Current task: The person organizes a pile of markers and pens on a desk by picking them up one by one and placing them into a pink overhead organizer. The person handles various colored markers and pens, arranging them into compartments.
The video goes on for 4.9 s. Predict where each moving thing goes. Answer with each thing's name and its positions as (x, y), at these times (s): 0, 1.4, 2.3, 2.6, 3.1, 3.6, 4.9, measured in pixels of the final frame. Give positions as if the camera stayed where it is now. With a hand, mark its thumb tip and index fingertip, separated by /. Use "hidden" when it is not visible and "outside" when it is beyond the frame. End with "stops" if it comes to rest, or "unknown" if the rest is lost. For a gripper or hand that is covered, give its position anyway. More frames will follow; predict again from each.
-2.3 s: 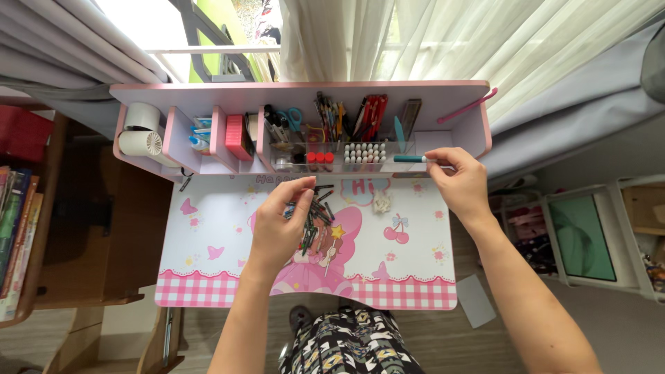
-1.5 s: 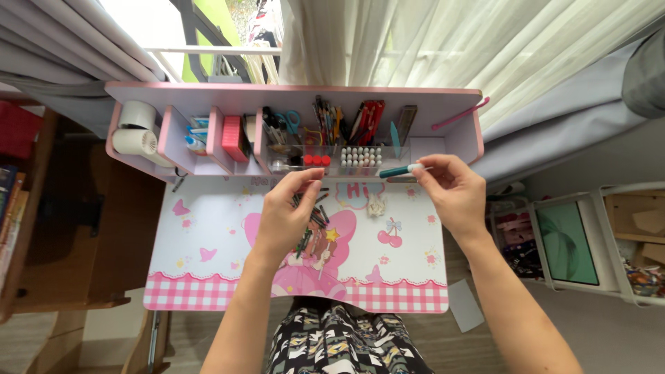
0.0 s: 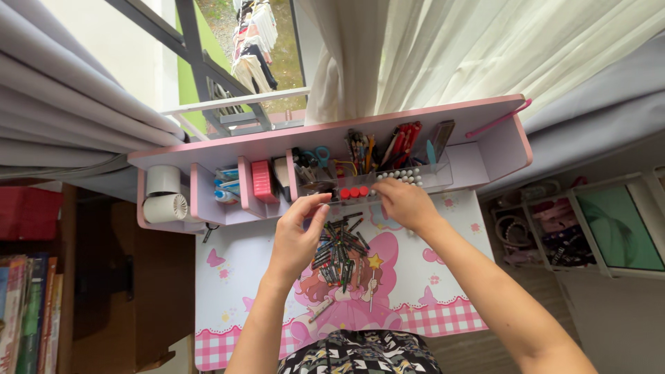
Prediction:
left hand: (326, 209)/(328, 196) (324, 204)/(328, 193) (317, 210)/(321, 198) (322, 206)/(325, 194) (301, 198)/(289, 174) (303, 193)/(295, 173) (304, 190)/(295, 174)
right hand: (383, 194)/(376, 187) (390, 176)/(393, 167) (378, 194)/(368, 183) (392, 186)/(381, 176) (428, 177)/(428, 166) (422, 179)/(424, 175) (378, 181)/(376, 175)

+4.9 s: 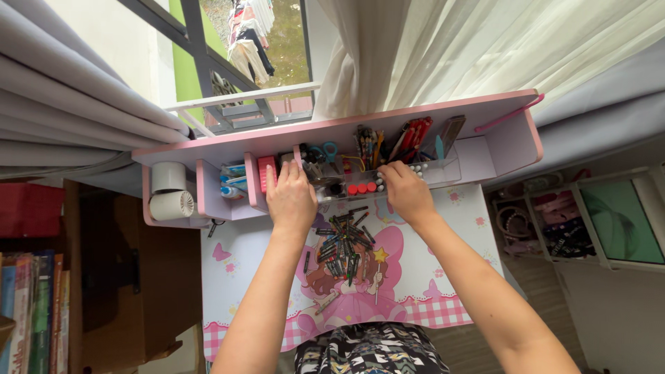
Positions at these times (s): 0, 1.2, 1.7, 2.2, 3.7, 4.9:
purple marker with white cap: hidden hidden (425, 169) (383, 176) hidden hidden
left hand: (308, 185)/(299, 168) (305, 186)/(296, 168) (307, 187)/(297, 169) (305, 188)/(296, 170) (308, 189)/(300, 171) (329, 233)/(310, 209)
right hand: (384, 176)/(382, 169) (424, 165)/(428, 165) (431, 162)/(435, 160) (392, 171)/(394, 163) (376, 178)/(375, 174) (472, 233)/(468, 224)

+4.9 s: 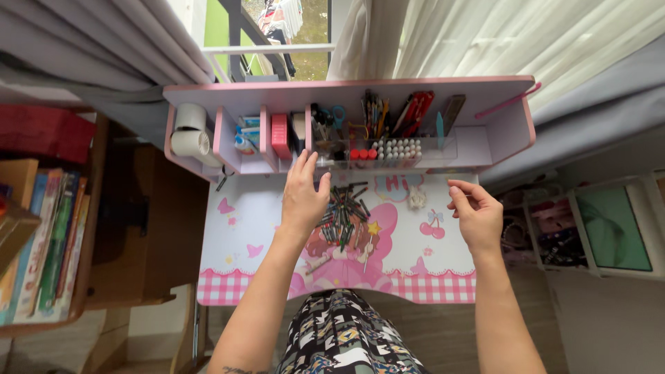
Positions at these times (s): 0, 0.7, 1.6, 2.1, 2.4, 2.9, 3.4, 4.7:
left hand: (327, 175)/(313, 153) (333, 257)/(325, 237) (159, 317)/(163, 298) (32, 371)/(39, 344) outside/(24, 354) (92, 354)/(100, 332) (114, 313)/(122, 295) (72, 266)/(84, 253)
right hand: (453, 188)/(451, 181) (480, 262)/(476, 253) (351, 291)/(348, 281) (269, 326)/(269, 315) (267, 329)/(268, 317) (316, 318)/(315, 306) (321, 309)/(321, 298) (236, 282)/(239, 273)

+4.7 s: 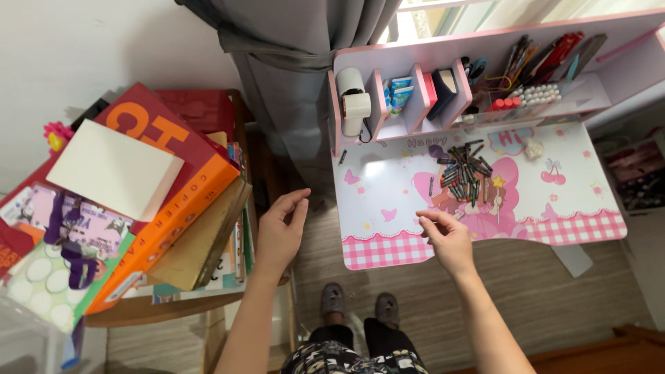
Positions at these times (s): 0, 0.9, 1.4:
left hand: (306, 202)/(308, 192) (310, 258)/(307, 246) (296, 253)/(293, 242)
right hand: (422, 220)/(418, 213) (392, 229)/(385, 224) (319, 253)/(315, 248)

